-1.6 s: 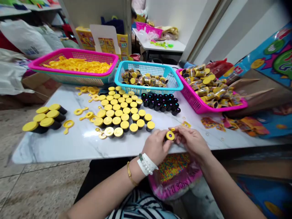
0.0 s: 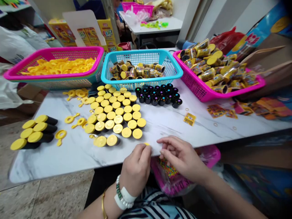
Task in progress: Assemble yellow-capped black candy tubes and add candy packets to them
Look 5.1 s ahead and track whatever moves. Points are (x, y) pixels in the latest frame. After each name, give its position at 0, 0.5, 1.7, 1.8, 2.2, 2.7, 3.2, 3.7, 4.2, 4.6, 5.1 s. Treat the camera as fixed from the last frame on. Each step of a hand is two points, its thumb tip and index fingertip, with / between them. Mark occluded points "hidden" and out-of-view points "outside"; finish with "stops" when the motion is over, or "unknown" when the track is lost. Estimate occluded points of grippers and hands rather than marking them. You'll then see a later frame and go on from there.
black candy tube: (177, 103) (177, 103) (177, 103) (177, 103) (171, 118) (171, 120) (172, 123) (172, 124) (171, 124) (172, 124) (172, 121)
yellow flip cap with ring: (147, 144) hidden (188, 109) (184, 109) (182, 118) (181, 139) (180, 123) (174, 122) (174, 123) (174, 124) (179, 119)
left hand: (149, 154)/(154, 148) (178, 127)/(179, 125) (174, 117)/(173, 110) (174, 116)/(172, 108) (175, 120)/(172, 114) (173, 125)/(171, 119) (175, 128)/(172, 125) (175, 128)/(172, 124) (174, 127)/(177, 126) (173, 121)/(175, 125) (173, 118)/(171, 128)
right hand: (163, 151)/(158, 145) (176, 154)/(173, 147) (188, 106)/(184, 102) (183, 105)/(178, 103) (179, 120)/(177, 116) (183, 144)/(175, 133) (181, 127)/(178, 120) (175, 126)/(171, 120) (175, 126)/(170, 120) (174, 127)/(170, 120) (171, 125)/(173, 123)

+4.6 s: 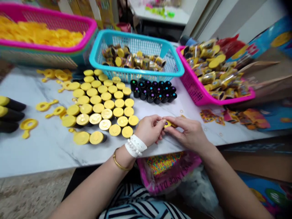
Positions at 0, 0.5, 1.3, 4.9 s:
black candy tube: (165, 124) (166, 120) (170, 129) (133, 121)
yellow flip cap with ring: (167, 124) (173, 120) (171, 129) (134, 118)
left hand: (167, 121)/(168, 125) (167, 118)/(164, 127) (171, 135)/(169, 132) (6, 129)/(5, 110)
right hand: (167, 127)/(163, 119) (164, 126)/(166, 123) (181, 128)/(172, 126) unknown

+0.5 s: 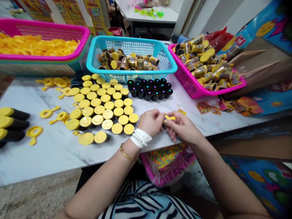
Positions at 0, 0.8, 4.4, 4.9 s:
black candy tube: (164, 119) (168, 127) (133, 122) (133, 122)
yellow flip cap with ring: (170, 117) (169, 126) (134, 120) (134, 120)
pile of yellow ring caps: (58, 107) (58, 107) (58, 107) (77, 136)
left hand: (165, 116)/(163, 125) (170, 132)/(168, 130) (20, 140)/(18, 123) (84, 156)/(71, 128)
right hand: (162, 123)/(164, 121) (178, 124)/(170, 123) unknown

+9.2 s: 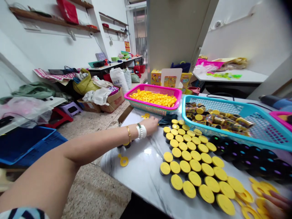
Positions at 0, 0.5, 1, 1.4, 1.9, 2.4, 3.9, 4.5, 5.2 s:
yellow plastic ring cap: (146, 116) (150, 115) (151, 118) (154, 113) outside hidden hidden hidden hidden
large cluster of yellow-capped tubes: (192, 158) (192, 158) (192, 158) (192, 158) (192, 158) (192, 158) (189, 154) (187, 157) (186, 153)
left hand: (154, 125)/(154, 124) (151, 121)/(149, 116) (151, 119)/(149, 116) (155, 120)/(152, 119) (283, 205)/(277, 199) outside (190, 193)/(182, 157) (189, 189)/(176, 153) (194, 196)/(179, 158)

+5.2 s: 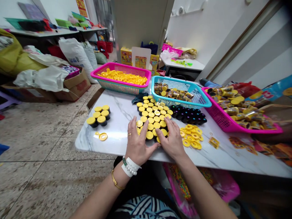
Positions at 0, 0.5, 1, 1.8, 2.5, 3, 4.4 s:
large cluster of yellow-capped tubes: (154, 118) (155, 120) (151, 116) (147, 118) (142, 115) (148, 115) (144, 115)
left hand: (159, 143)/(149, 122) (162, 146)/(155, 122) (146, 139)/(148, 120) (139, 137)/(123, 114) (133, 131)/(120, 107) (153, 111)/(140, 95) (170, 150)/(172, 148)
right hand: (158, 129)/(165, 118) (167, 124)/(171, 118) (157, 122)/(167, 120) (143, 143)/(165, 124) (132, 138)/(156, 121) (137, 148)/(154, 129) (173, 156)/(169, 144)

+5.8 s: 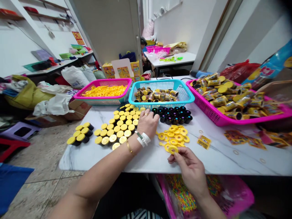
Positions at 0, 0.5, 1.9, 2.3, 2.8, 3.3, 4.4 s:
yellow flip cap with ring: (173, 150) (154, 156) (151, 154) (151, 154) (151, 154) (137, 130) (137, 129)
black candy tube: hidden (151, 154) (149, 157) (150, 157) (149, 157) (137, 133) (138, 132)
left hand: (156, 119)/(157, 121) (154, 158)/(152, 152) (156, 160)/(154, 147) (154, 158)/(155, 156) (152, 160)/(154, 155) (141, 157)/(142, 161) (159, 136)/(157, 132)
right hand: (174, 153)/(173, 152) (155, 154)/(157, 155) (150, 152)/(157, 153) (150, 152)/(155, 151) (146, 151)/(152, 150) (139, 130)/(141, 133) (173, 135)/(176, 137)

